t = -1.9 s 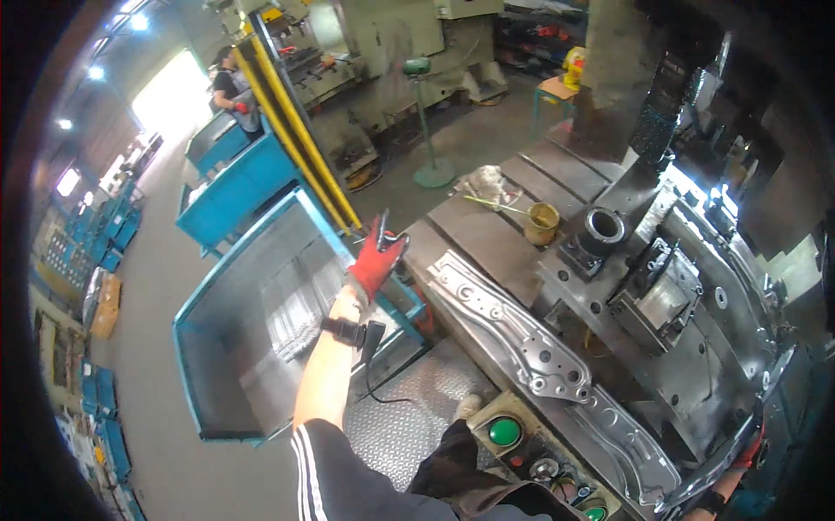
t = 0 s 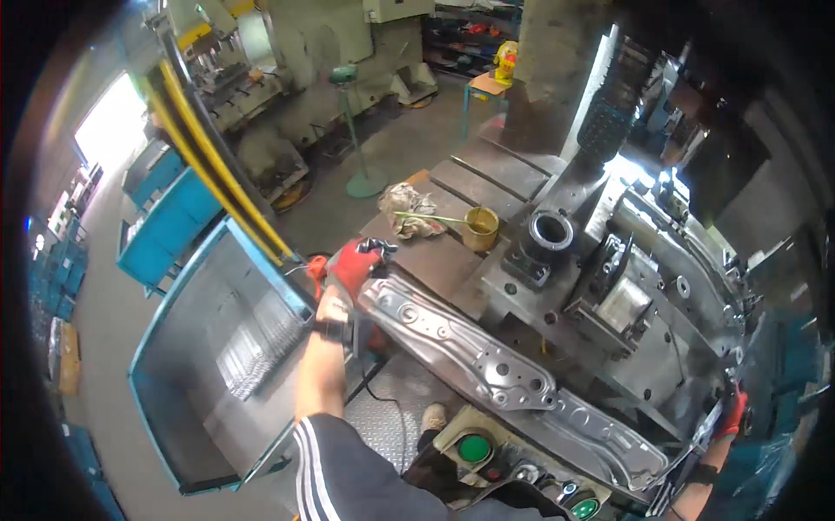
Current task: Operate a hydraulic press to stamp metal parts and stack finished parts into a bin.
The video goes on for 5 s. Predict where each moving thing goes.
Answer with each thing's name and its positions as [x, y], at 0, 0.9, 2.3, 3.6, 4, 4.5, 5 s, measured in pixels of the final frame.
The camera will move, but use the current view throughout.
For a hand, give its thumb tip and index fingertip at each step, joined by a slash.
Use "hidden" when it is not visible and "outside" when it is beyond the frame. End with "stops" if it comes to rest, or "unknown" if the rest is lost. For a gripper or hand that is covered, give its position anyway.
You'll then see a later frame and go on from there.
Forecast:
long stamped steel bracket: [711, 423] [722, 408] [712, 276] hidden hidden [712, 284] [712, 284]
long stamped steel bracket: [607, 436] [607, 436] [607, 436] [607, 436] [607, 436] [611, 443] [703, 453]
left hand: [381, 253]/[383, 246] [428, 386]/[447, 347] [447, 404]/[445, 392] [452, 413]/[447, 382] [442, 410]/[438, 384] [463, 422]/[464, 392] [606, 443]/[630, 410]
right hand: [732, 378]/[728, 378] [726, 377]/[721, 373] [685, 280]/[702, 257] [574, 495]/[595, 492] [580, 495]/[594, 490] [598, 459]/[611, 423] [689, 477]/[706, 454]

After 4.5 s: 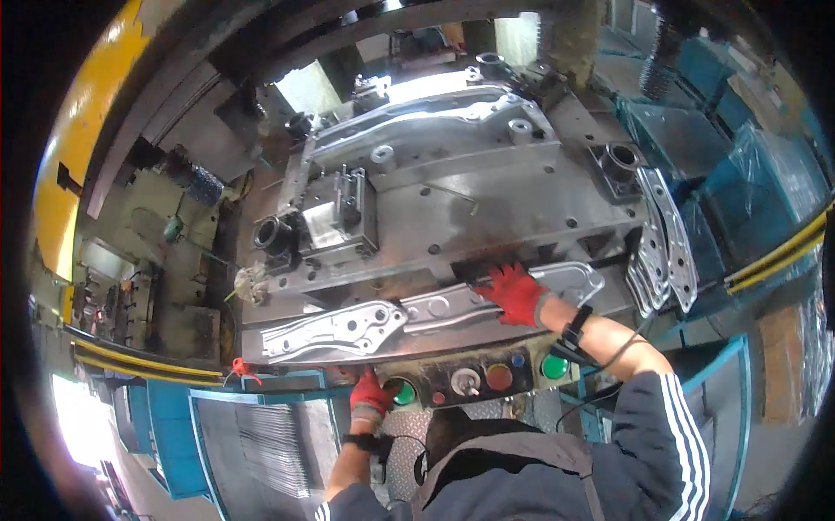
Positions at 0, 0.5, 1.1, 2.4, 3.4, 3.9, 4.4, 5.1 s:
long stamped steel bracket: [417, 120] [417, 120] [417, 120] [317, 356] [321, 345] stops
long stamped steel bracket: [502, 297] [573, 226] [547, 172] [564, 184] [497, 115] [402, 109] [395, 115] [401, 121]
left hand: [391, 387]/[369, 369] [431, 320]/[408, 284] [597, 287]/[567, 218] [322, 380]/[299, 329] [338, 368]/[300, 341] [338, 397]/[305, 379] [350, 396]/[323, 383] [400, 399]/[385, 383]
right hand: [502, 320]/[475, 287] [571, 263]/[577, 224] [545, 172]/[533, 172] [564, 164]/[552, 163] [511, 148]/[506, 114] [435, 130]/[422, 114] [405, 128]/[390, 119] [582, 315]/[593, 288]

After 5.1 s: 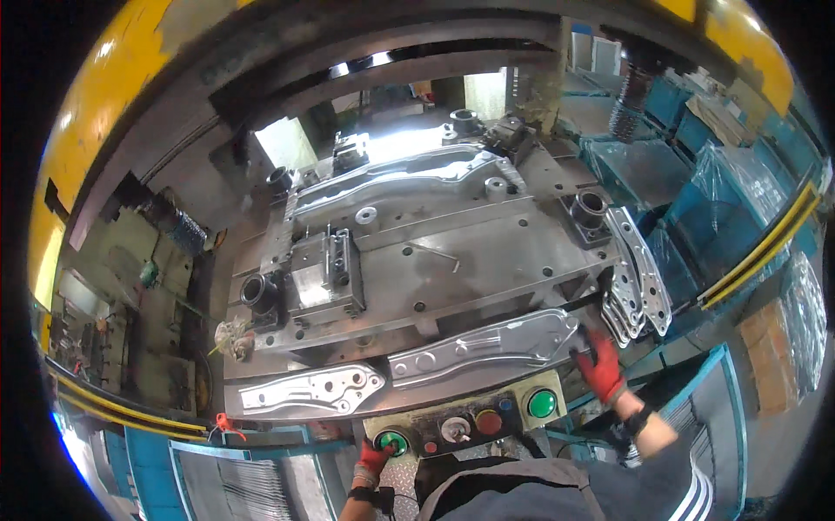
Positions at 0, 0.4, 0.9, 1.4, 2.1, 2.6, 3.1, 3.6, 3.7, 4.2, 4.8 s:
long stamped steel bracket: [398, 178] [398, 178] [398, 178] [398, 178] [398, 178] [398, 178] [410, 170] [391, 189] [382, 223] [316, 396] [320, 393]
long stamped steel bracket: [485, 349] [485, 349] [485, 349] [485, 349] [500, 286] [541, 246] [547, 253] [547, 262] [549, 261] [550, 247] [431, 158]
left hand: [391, 446]/[375, 430] [390, 444]/[372, 429] [391, 441]/[370, 430] [390, 444]/[370, 432] [516, 419]/[495, 357] [583, 348]/[551, 296] [393, 194]/[391, 155] [373, 191]/[373, 136] [354, 227]/[352, 169] [310, 408]/[299, 371] [321, 413]/[289, 377]
right hand: [570, 356]/[579, 330] [541, 403]/[553, 395] [541, 399]/[557, 393] [540, 395]/[551, 375] [507, 325]/[505, 286] [533, 217]/[521, 218] [531, 219]/[515, 215] [537, 214]/[519, 216] [542, 208]/[525, 214] [548, 208]/[529, 215] [453, 183]/[433, 153]

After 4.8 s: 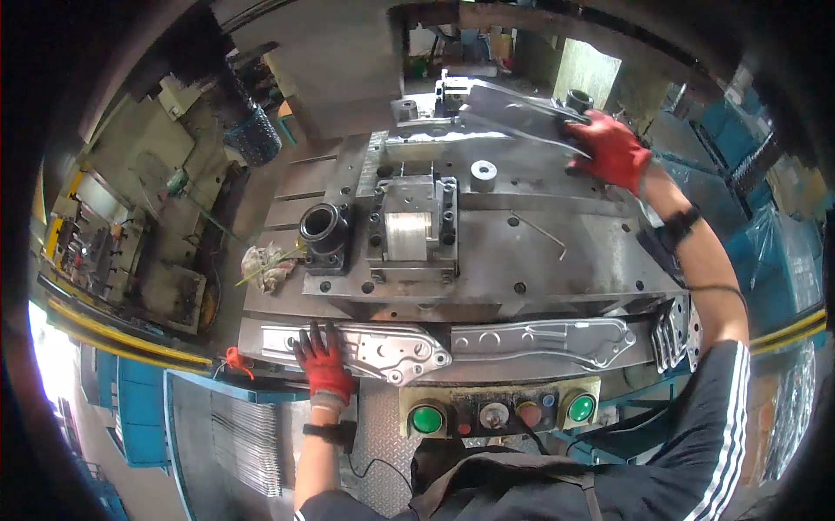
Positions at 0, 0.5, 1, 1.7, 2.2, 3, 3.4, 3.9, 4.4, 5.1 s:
long stamped steel bracket: [555, 130] [509, 127] [497, 137] [497, 137] [497, 137] [497, 137] [497, 137] [497, 137] [497, 137] [525, 134]
long stamped steel bracket: [544, 341] [544, 341] [544, 341] [544, 341] [544, 341] [539, 342] [560, 360] [637, 352] [646, 260] [641, 255]
left hand: [351, 372]/[325, 326] [343, 409]/[305, 381] [424, 423]/[405, 398] [417, 413]/[399, 393] [424, 411]/[393, 389] [421, 417]/[393, 393] [420, 417]/[387, 393] [452, 400]/[437, 361] [497, 199]/[512, 133] [478, 155]/[482, 105]
right hand: [575, 165]/[562, 127] [493, 148]/[478, 127] [628, 328]/[641, 300] [570, 399]/[584, 383] [578, 394]/[586, 378] [537, 358]/[525, 322] [566, 378]/[560, 343] [620, 382]/[633, 334] [643, 205]/[621, 200] [626, 217]/[613, 219]

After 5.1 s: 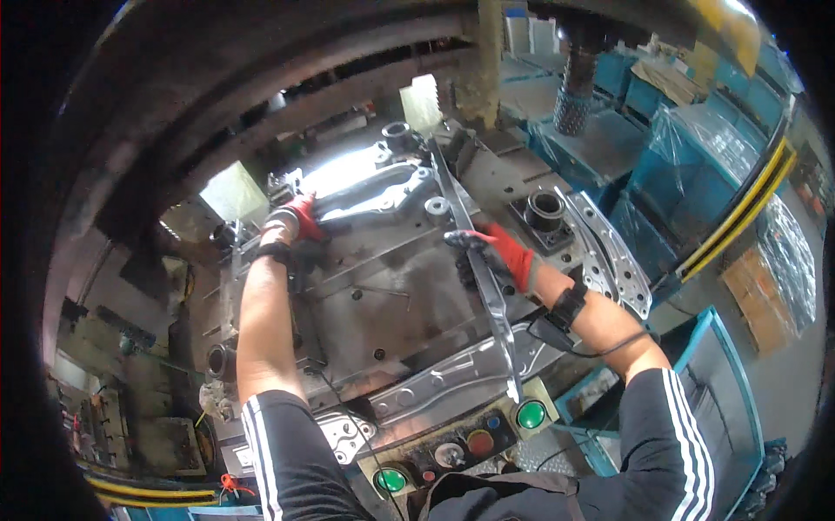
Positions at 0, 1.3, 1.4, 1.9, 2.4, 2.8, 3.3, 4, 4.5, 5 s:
long stamped steel bracket: [352, 198] [333, 194] [319, 215] [307, 458] [307, 447] stops
long stamped steel bracket: [480, 267] [480, 263] [486, 256] [493, 258] [490, 255] [322, 207] [321, 208] [320, 220] stops
left hand: [317, 242]/[307, 192] [315, 228]/[300, 174] [312, 224]/[307, 170] [299, 464]/[274, 434] [309, 460]/[273, 426] [325, 468]/[279, 444] [340, 501]/[297, 491] [399, 482]/[373, 462] [392, 479]/[365, 464] [400, 473]/[370, 457]
right hand: [457, 234]/[448, 241] [482, 217]/[458, 235] [490, 214]/[466, 240] [472, 218]/[464, 237] [470, 222]/[461, 223] [354, 227]/[330, 201] [309, 233]/[304, 223] [460, 319]/[452, 270] [526, 408]/[532, 396] [540, 392]/[544, 384]

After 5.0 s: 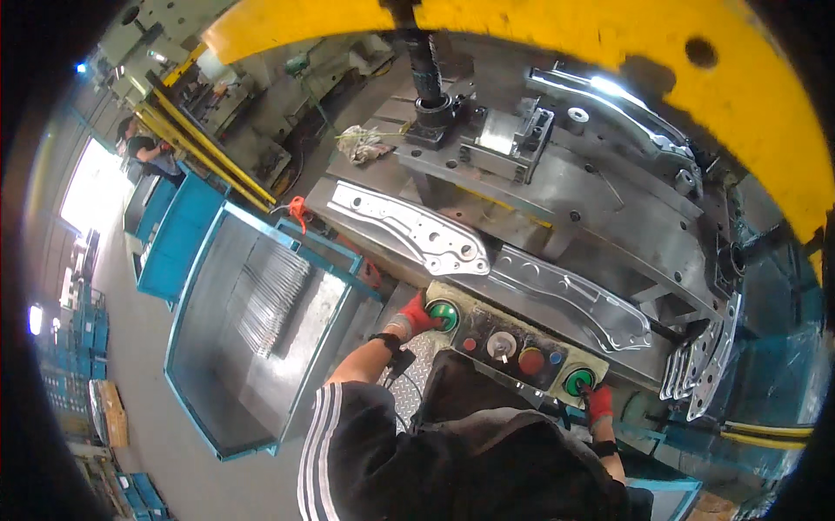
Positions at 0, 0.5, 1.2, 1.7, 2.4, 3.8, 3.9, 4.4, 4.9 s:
left hand: [440, 323]/[433, 290] [444, 321]/[431, 287] [446, 328]/[422, 291] [459, 253]/[412, 242] [438, 215]/[412, 216] [440, 209]/[412, 212] [437, 208]/[405, 212] [436, 208]/[390, 201] [419, 249]/[385, 237]
right hand: [582, 383]/[588, 382] [580, 385]/[588, 384] [571, 319]/[579, 276] [577, 309]/[582, 271] [579, 298]/[582, 259] [579, 299]/[583, 263] [577, 296]/[579, 259] [571, 303]/[578, 268] [430, 238]/[424, 192]

